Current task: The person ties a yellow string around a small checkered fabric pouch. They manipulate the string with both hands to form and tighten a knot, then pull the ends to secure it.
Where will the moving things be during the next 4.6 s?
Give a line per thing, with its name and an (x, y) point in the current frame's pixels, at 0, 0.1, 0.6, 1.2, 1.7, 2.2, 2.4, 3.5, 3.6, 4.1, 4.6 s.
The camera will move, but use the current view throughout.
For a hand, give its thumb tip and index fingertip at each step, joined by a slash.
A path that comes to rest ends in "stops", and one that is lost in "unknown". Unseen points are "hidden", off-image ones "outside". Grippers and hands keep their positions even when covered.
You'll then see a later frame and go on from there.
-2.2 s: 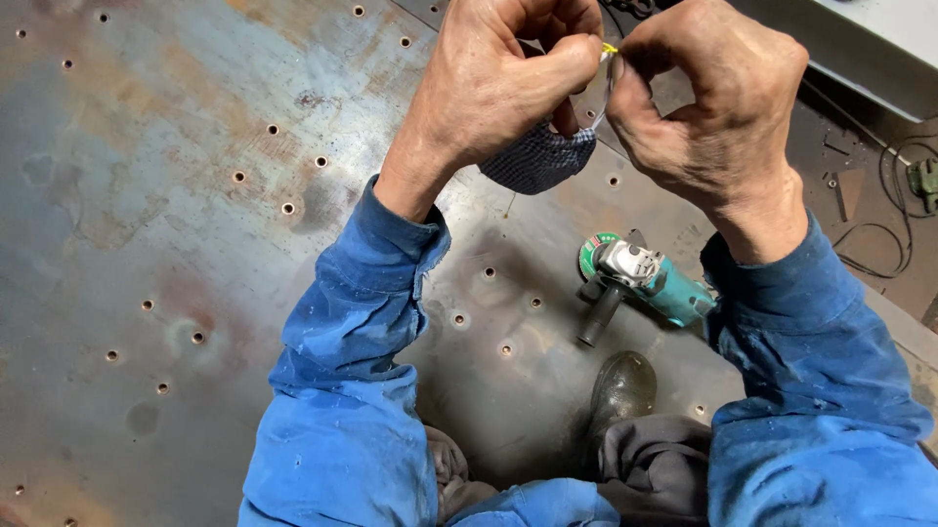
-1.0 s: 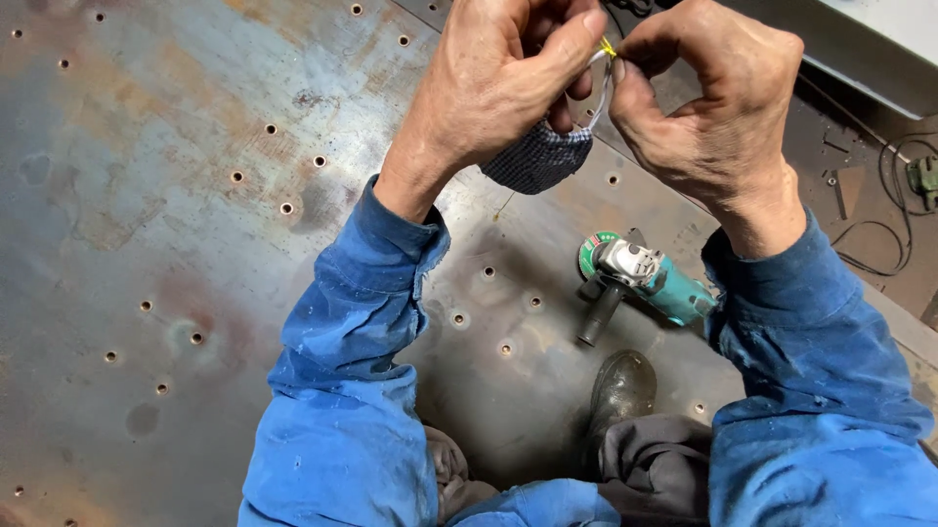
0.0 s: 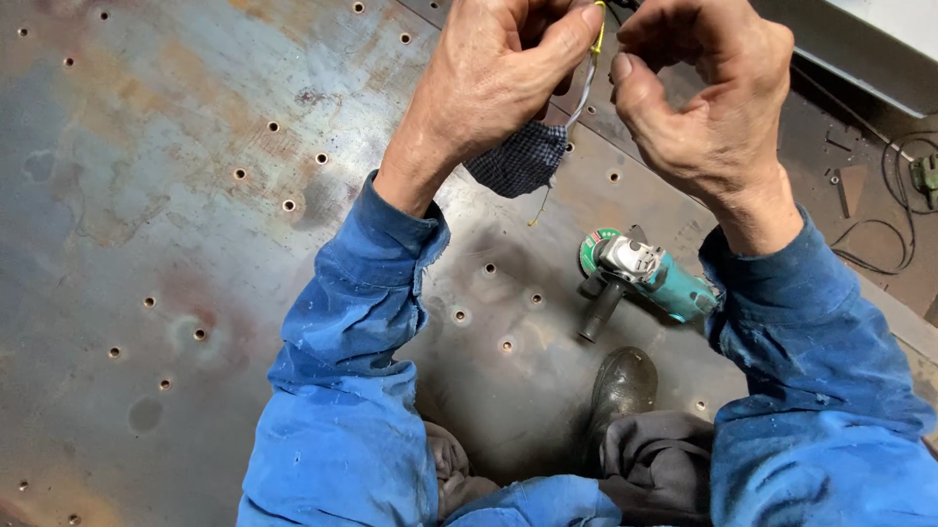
checkered fabric pouch (mask) with white loops: (519, 157) (517, 151) (529, 143) (522, 140) (526, 143) (506, 149) (505, 152) (510, 138) (510, 137) (519, 128) (521, 126)
yellow string: (599, 29) (600, 30) (601, 32) (590, 38) (608, 41) (606, 69) (595, 85) (570, 93) (566, 88) (576, 66) (581, 60)
left hand: (591, 15)/(574, 44) (593, 11)/(576, 39) (589, 6)/(583, 39) (580, 14)/(571, 38) (590, 35)/(576, 64) (570, 66)/(560, 71) (561, 66)/(551, 69) (559, 30)/(555, 74) (556, 30)/(548, 73) (556, 19)/(556, 53) (556, 20)/(560, 54)
right hand: (643, 70)/(642, 47) (634, 70)/(636, 46) (625, 52)/(635, 49) (625, 50)/(619, 25) (621, 61)/(613, 62) (665, 30)/(646, 46) (653, 22)/(663, 37) (592, 105)/(577, 94) (590, 106)/(578, 91) (589, 80)/(588, 72) (605, 68)/(599, 67)

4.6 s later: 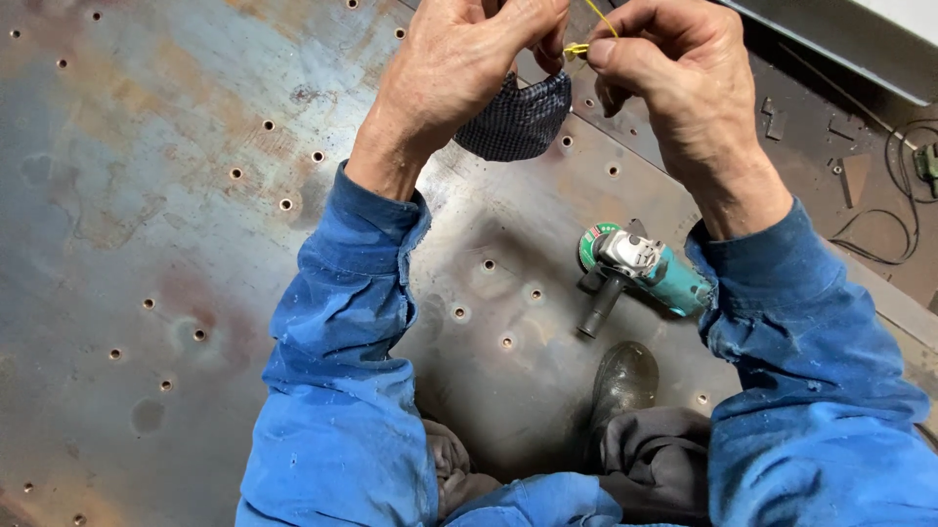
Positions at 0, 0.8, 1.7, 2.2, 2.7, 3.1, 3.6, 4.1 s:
checkered fabric pouch (mask) with white loops: (516, 119) (524, 126) (503, 154) (489, 142) (487, 147) stops
yellow string: (576, 50) (581, 74) (613, 37) (584, 35) (590, 47) (593, 60) (598, 53) (597, 53)
left hand: (549, 9)/(554, 44) (558, 12)/(562, 39) (566, 66)/(583, 51) (566, 32)/(568, 32) (571, 41)/(566, 50) (575, 59)/(560, 59) (577, 59)/(562, 62) (585, 46)/(570, 53)
right hand: (601, 58)/(595, 57) (596, 65)/(587, 69) outside/(734, 25) (640, 36)/(635, 33) (626, 65)/(621, 52) (634, 74)/(624, 67) (643, 72)/(633, 63) (642, 68)/(633, 58)

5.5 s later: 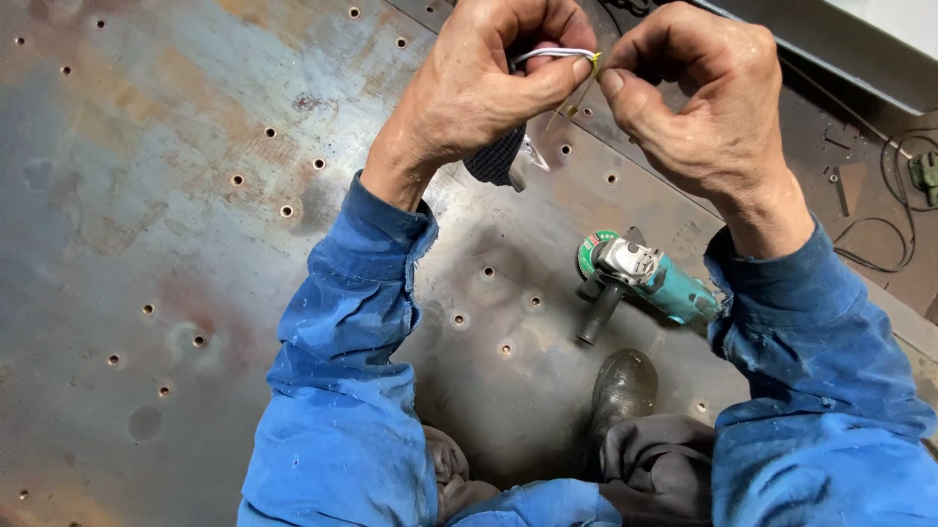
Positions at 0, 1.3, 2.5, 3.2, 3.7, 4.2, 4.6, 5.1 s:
checkered fabric pouch (mask) with white loops: (497, 155) (475, 173) (479, 168) (493, 165) (480, 166) stops
yellow string: (594, 62) (580, 108) (600, 63) (580, 53) (574, 69) (575, 64) (576, 59) (570, 69)
left hand: (583, 68)/(580, 65) (561, 100)/(556, 88) (566, 87)/(555, 92) (567, 76)/(559, 85) (558, 82)/(552, 89) (548, 77)/(541, 89) (549, 73)/(544, 84) (557, 71)/(551, 76)
right hand: (618, 79)/(629, 70) (610, 109)/(614, 99) (656, 74)/(648, 66) (621, 73)/(619, 56) (603, 84)/(603, 78) (682, 69)/(671, 61) (724, 47)/(708, 57) (588, 104)/(573, 54)

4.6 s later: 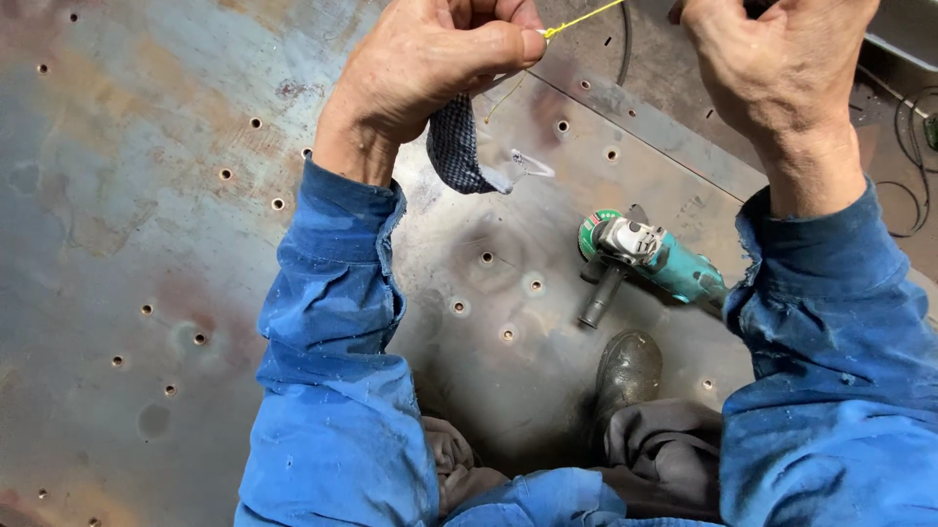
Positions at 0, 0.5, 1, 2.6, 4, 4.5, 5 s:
checkered fabric pouch (mask) with white loops: (462, 146) (458, 149) (439, 140) (448, 115) (518, 157) (534, 152) (580, 133)
yellow string: (564, 26) (555, 38) (565, 43) (556, 22) (600, 35) outside outside
left hand: (533, 44)/(529, 57) (540, 41)/(536, 48) (522, 36)/(512, 50) (497, 16)/(476, 38) (577, 5)/(583, 73) outside outside
right hand: (728, 4)/(710, 16) (576, 78)/(559, 21) (608, 79)/(606, 46) (649, 32)/(662, 39) outside (638, 17)/outside (631, 31)/(624, 4)

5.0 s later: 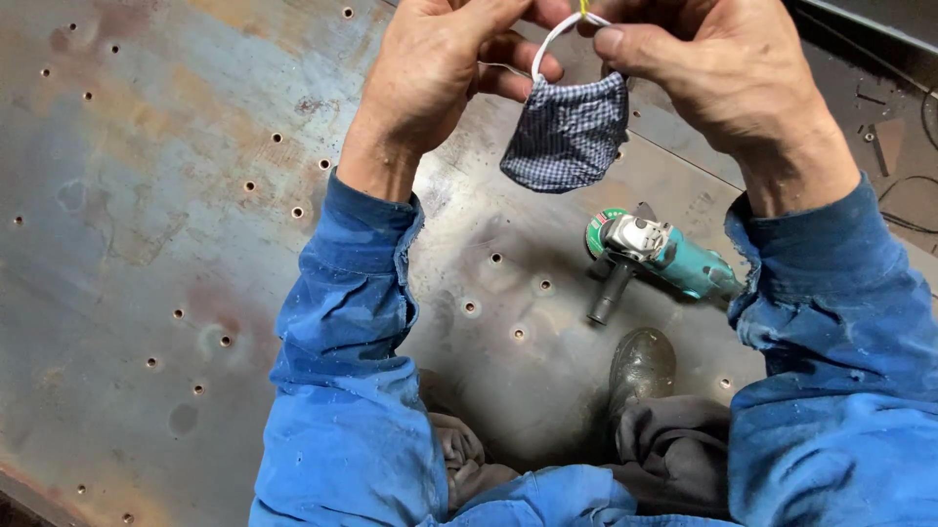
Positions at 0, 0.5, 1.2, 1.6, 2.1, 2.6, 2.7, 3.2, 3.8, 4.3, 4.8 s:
checkered fabric pouch (mask) with white loops: (566, 135) (599, 90) (556, 6) (622, 106) (690, 50) (764, 22) (780, 19) (757, 23) (760, 23) (748, 0) outside
yellow string: (585, 9) (587, 27) (589, 51) (630, 162) (661, 122) (733, 161) (751, 172) (739, 156) (723, 135) (743, 103) (644, 25)
left hand: outside/(550, 5) outside/(536, 4) outside (551, 73)/(558, 35) (581, 92)/(554, 63) (576, 113)/(566, 118) (584, 107)/(569, 112) (583, 32)/(583, 52) (623, 105)/(659, 71) (699, 158)/(726, 114) (506, 14)/(520, 13)
right hand: (604, 39)/(596, 14) outside (723, 1)/outside (753, 93)/(774, 69) (815, 71)/(808, 50) (888, 45)/(873, 41) (913, 28)/(892, 28) (886, 35)/(892, 34) outside outside outside

